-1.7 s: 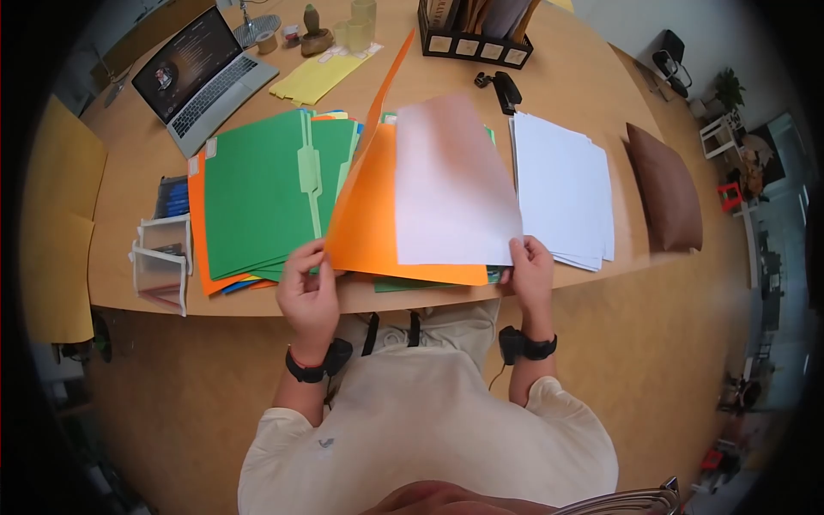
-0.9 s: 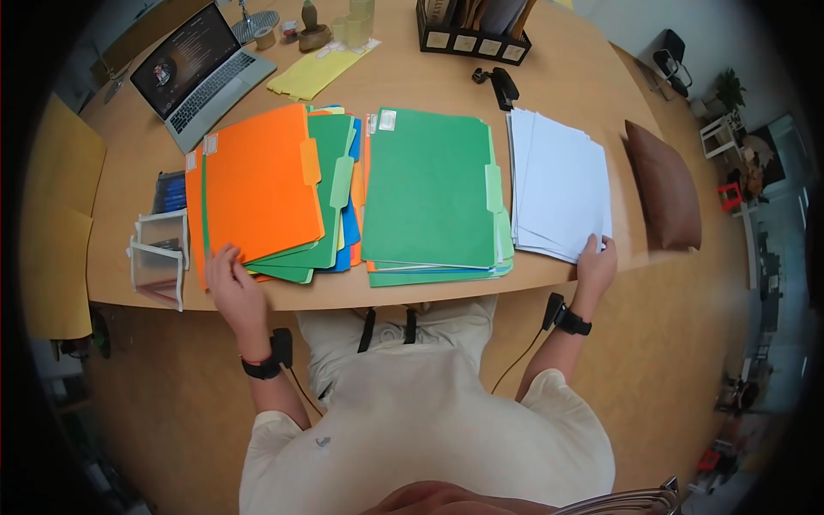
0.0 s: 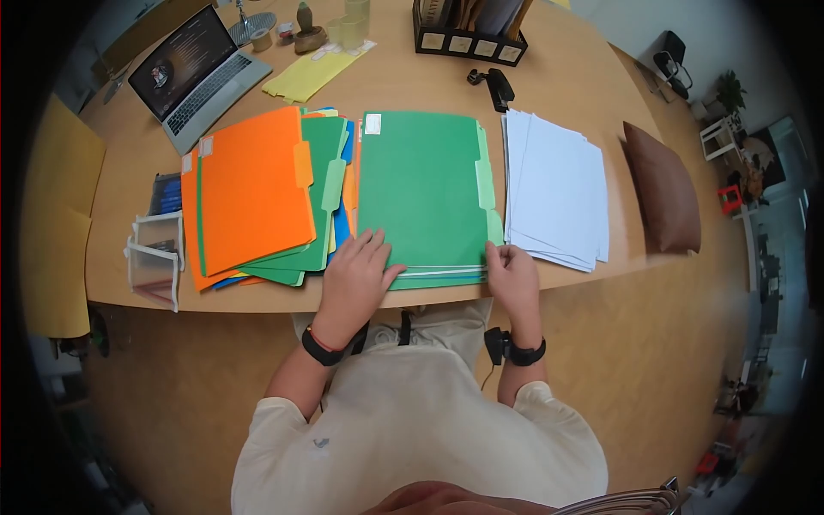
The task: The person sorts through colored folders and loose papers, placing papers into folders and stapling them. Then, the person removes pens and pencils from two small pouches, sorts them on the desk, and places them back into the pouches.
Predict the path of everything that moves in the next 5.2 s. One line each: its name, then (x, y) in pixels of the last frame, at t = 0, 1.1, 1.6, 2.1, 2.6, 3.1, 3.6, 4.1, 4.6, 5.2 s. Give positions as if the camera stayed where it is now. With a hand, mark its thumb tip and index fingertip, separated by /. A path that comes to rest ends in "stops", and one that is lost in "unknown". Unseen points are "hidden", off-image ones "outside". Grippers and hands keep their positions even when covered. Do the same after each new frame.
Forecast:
green folder: (425, 189) (426, 192) (395, 182) (296, 172) (272, 197) (272, 197) (272, 197) (272, 197) (272, 197) hidden
green folder: hidden hidden hidden (426, 193) (426, 193) (426, 193) (430, 203) (419, 191) (407, 195) (273, 190)
white paper sheet: hidden hidden (464, 201) (552, 189) (559, 189) (561, 190) (561, 190) (561, 190) hidden hidden
white paper sheet: hidden hidden hidden hidden hidden hidden hidden (449, 260) (526, 184) (559, 187)
left hand: (398, 267)/(387, 249) (381, 271)/(379, 268) (353, 264)/(357, 242) (250, 265)/(251, 234) (309, 265)/(308, 244) (427, 274)/(420, 250) (405, 270)/(405, 263) (388, 271)/(388, 259) (332, 261)/(353, 230) (240, 266)/(239, 244)
right hand: (490, 245)/(494, 260) (509, 229)/(475, 248) (503, 244)/(491, 251) (589, 247)/(591, 249) (596, 244)/(603, 252) (509, 256)/(506, 263) (514, 245)/(487, 262) (478, 258)/(478, 275) (567, 239)/(557, 244) (595, 239)/(605, 241)

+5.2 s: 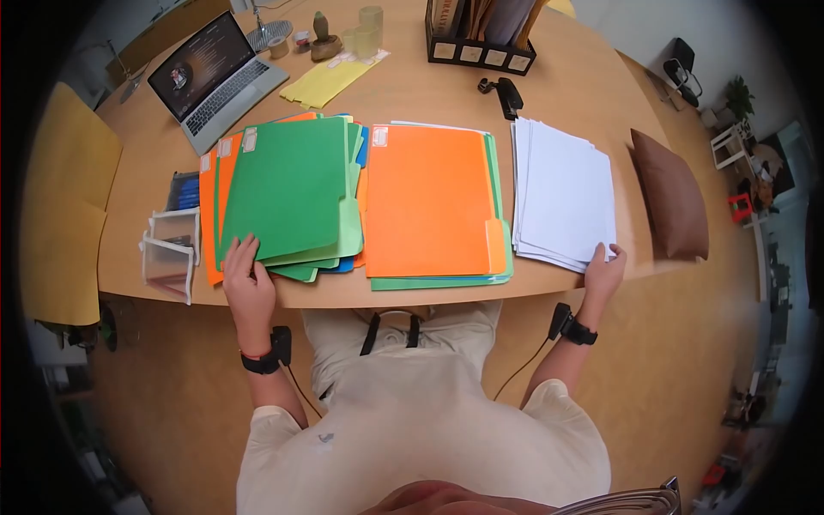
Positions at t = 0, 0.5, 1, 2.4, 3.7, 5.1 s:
orange folder: (430, 201) (430, 201) (429, 202) (273, 188) (262, 193) (262, 193)
green folder: hidden hidden hidden (435, 201) (435, 201) (365, 202)
left hand: (255, 262)/(255, 240) (405, 272)/(390, 239) (415, 279)/(400, 248) (234, 263)/(235, 248) (400, 271)/(388, 250) (301, 256)/(298, 254)
right hand: (602, 244)/(612, 247) (519, 246)/(512, 249) (497, 256)/(490, 264) (605, 254)/(601, 258) (522, 248)/(522, 248) (572, 248)/(569, 253)

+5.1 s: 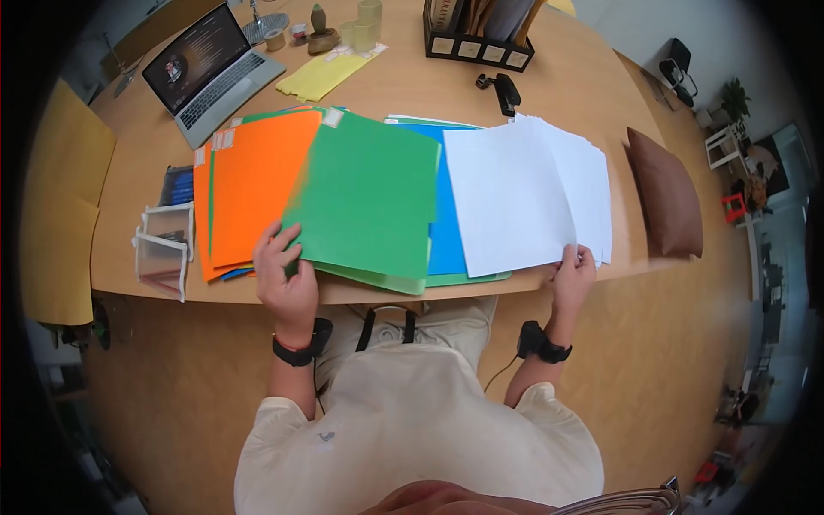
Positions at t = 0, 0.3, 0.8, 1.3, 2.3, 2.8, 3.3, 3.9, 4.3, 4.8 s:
green folder: (364, 196) (284, 186) (273, 187) (273, 187) (273, 187) (273, 187) hidden hidden hidden hidden
blue folder: (445, 219) (445, 219) (445, 219) (439, 194) (429, 190) (352, 190) (286, 201) (293, 266) stops
green folder: hidden hidden hidden hidden hidden (434, 210) (434, 210) (434, 210) (432, 202) (421, 180)
white paper sheet: (509, 198) (560, 193) (562, 189) (562, 189) (562, 189) hidden hidden hidden hidden hidden
white paper sheet: hidden hidden hidden hidden (466, 255) (505, 191) (560, 191) stops
left hand: (298, 250)/(296, 249) (228, 253)/(230, 241) (349, 269)/(352, 253) (409, 269)/(406, 257) (371, 265)/(381, 247) (274, 267)/(287, 230) (227, 270)/(234, 247) (402, 288)/(387, 257) (392, 276)/(387, 259) (361, 260)/(364, 245)
right hand: (570, 244)/(566, 248) (598, 250)/(597, 253) (568, 242)/(571, 246) (500, 256)/(495, 272) (491, 253)/(482, 266) (555, 248)/(545, 254) (592, 251)/(588, 254) (507, 250)/(500, 262) (500, 245)/(490, 267) (496, 250)/(492, 257)

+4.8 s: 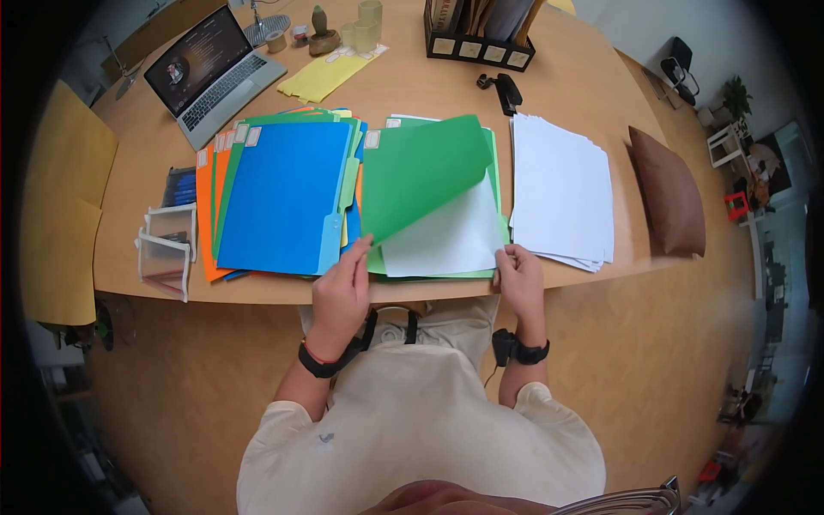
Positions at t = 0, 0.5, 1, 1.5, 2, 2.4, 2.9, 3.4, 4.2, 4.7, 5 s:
green folder: (422, 180) (351, 183) (285, 189) (302, 242) stops
green folder: hidden (445, 191) (445, 191) (445, 191) (435, 172) (428, 165) (360, 192) (271, 178) (265, 181) stops
green folder: hidden hidden (447, 268) (447, 268) (447, 268) (447, 268) (447, 268) (447, 268) (431, 187) (372, 194) (404, 200)
white paper sheet: (451, 238) (542, 182) (563, 188) (564, 190) (564, 190) (564, 190) hidden hidden hidden hidden hidden
white paper sheet: hidden hidden hidden hidden (463, 230) (463, 217) (523, 169) (559, 189) (565, 190) (565, 190) hidden
white paper sheet: hidden hidden hidden hidden hidden hidden hidden hidden (459, 244) (477, 176) (552, 175)
left hand: (362, 260)/(365, 245) (265, 250)/(270, 234) (227, 258)/(219, 246) (420, 262)/(406, 230) (397, 247)/(395, 236) (385, 254)/(387, 236) (263, 240)/(256, 225) (245, 253)/(239, 249) (400, 261)/(395, 244) (345, 260)/(343, 253) (353, 263)/(353, 246)
right hand: (498, 250)/(494, 257) (577, 249)/(572, 250) (602, 254)/(603, 250) (515, 246)/(505, 252) (504, 234)/(500, 243) (500, 237)/(500, 245) (570, 240)/(563, 248) (598, 250)/(590, 257) (506, 253)/(499, 265) (531, 240)/(526, 246) (590, 246)/(588, 247)

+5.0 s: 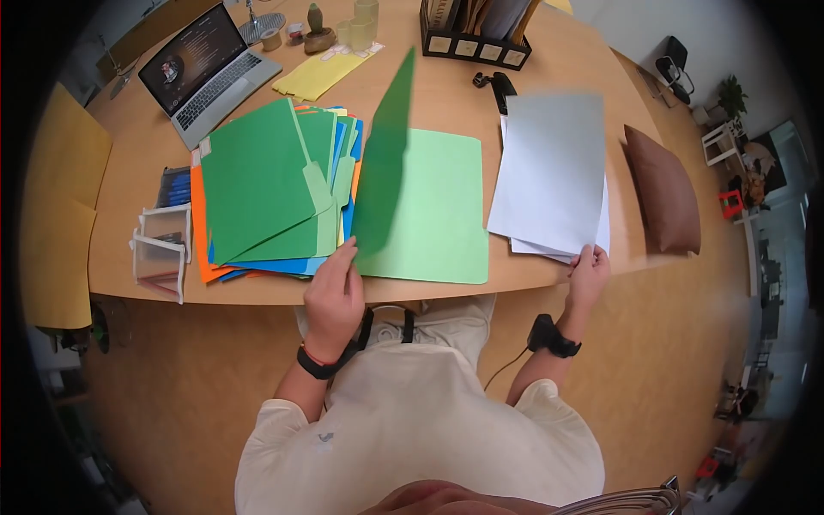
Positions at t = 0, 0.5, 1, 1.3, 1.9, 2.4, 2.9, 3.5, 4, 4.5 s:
green folder: (409, 200) (422, 203) (437, 213) (389, 191) (224, 202) hidden hidden hidden hidden hidden
white paper sheet: (548, 174) (557, 187) stops
stack of colored folders: (273, 194) (273, 194) (273, 194) (273, 194) (264, 198) (280, 183) (313, 194) (325, 197) (327, 197) (317, 211)
left hand: (351, 263)/(351, 246) (378, 278)/(369, 264) (387, 267)/(375, 244) (361, 261)/(356, 240) (211, 244)/(188, 243) (228, 224)/(216, 208) (273, 243)/(254, 218) (271, 195)/(271, 184) (285, 209)/(271, 180) (317, 294)/(271, 236)
right hand: (587, 244)/(585, 245) (588, 244)/(591, 248) (512, 252)/(514, 253) (483, 257)/(485, 253) (348, 222)/(362, 214) (334, 210)/(356, 187) (377, 230)/(399, 206) (380, 174)/(397, 164) (375, 193)/(397, 166) (361, 284)/(405, 219)

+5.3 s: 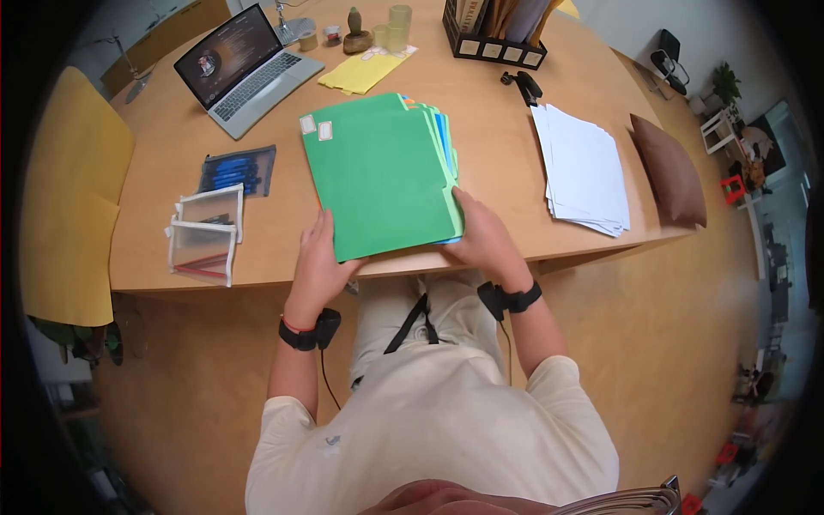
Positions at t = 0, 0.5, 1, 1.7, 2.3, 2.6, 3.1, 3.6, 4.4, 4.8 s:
stack of colored folders: (381, 178) (389, 175) (390, 173) (391, 170) (400, 167) (453, 165) (489, 160) (481, 159) stops
clear zip pouch with red pencils: (201, 251) (201, 251) (201, 251) (201, 251) (201, 251) (201, 251) (201, 251) (199, 244) (197, 264) (288, 224)
left hand: (367, 260)/(346, 204) (346, 194)/(334, 167) (349, 188)/(320, 161) (342, 182)/(313, 165) (349, 195)/(325, 185) (406, 192)/(382, 178) (451, 190)/(431, 173) (235, 244)/(213, 242) (224, 260)/(222, 263) (328, 256)/(326, 251)
right hand: (439, 236)/(453, 192) (444, 183)/(457, 159) (432, 162)/(448, 138) (442, 142)/(443, 135) (455, 170)/(456, 159) (504, 175)/(513, 165) (551, 173)/(553, 171) (364, 187)/(363, 185) (275, 240)/(282, 244) (305, 213)/(313, 215)

